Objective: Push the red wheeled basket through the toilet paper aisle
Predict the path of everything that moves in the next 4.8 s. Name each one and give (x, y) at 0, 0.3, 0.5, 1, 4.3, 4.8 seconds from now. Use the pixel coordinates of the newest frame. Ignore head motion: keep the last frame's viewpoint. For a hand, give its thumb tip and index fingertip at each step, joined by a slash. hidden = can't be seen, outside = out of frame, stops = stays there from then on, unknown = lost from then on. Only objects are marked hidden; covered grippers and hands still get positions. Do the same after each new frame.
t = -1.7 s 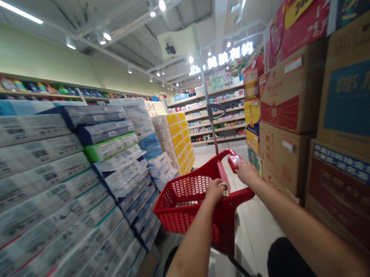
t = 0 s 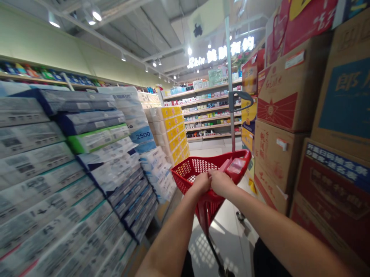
red wheeled shopping basket: (210, 177) (215, 176) (217, 177) (222, 180) (227, 180) (227, 179)
small crumpled cloth: (209, 177) (210, 179) (211, 179) (211, 182) (193, 179) hidden
left hand: (213, 178)/(212, 180) (209, 176)/(210, 181) (210, 176)/(211, 180) (209, 176)/(207, 176) (196, 178)/(196, 180) unknown

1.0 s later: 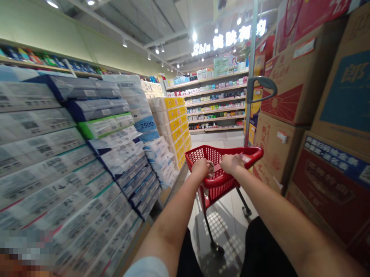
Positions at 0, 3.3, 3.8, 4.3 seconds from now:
small crumpled cloth: (210, 169) (193, 167) hidden hidden
left hand: (208, 164)/(207, 164) (196, 166)/(196, 167) unknown
right hand: (221, 161)/(224, 165) (214, 163)/(217, 165) stops

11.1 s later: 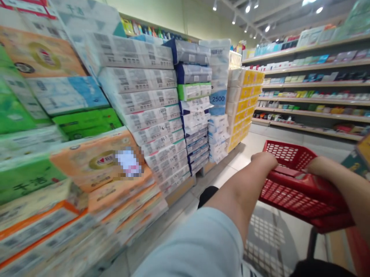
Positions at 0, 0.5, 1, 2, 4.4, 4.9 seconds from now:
red wheeled shopping basket: (301, 183) (303, 181) (306, 180) stops

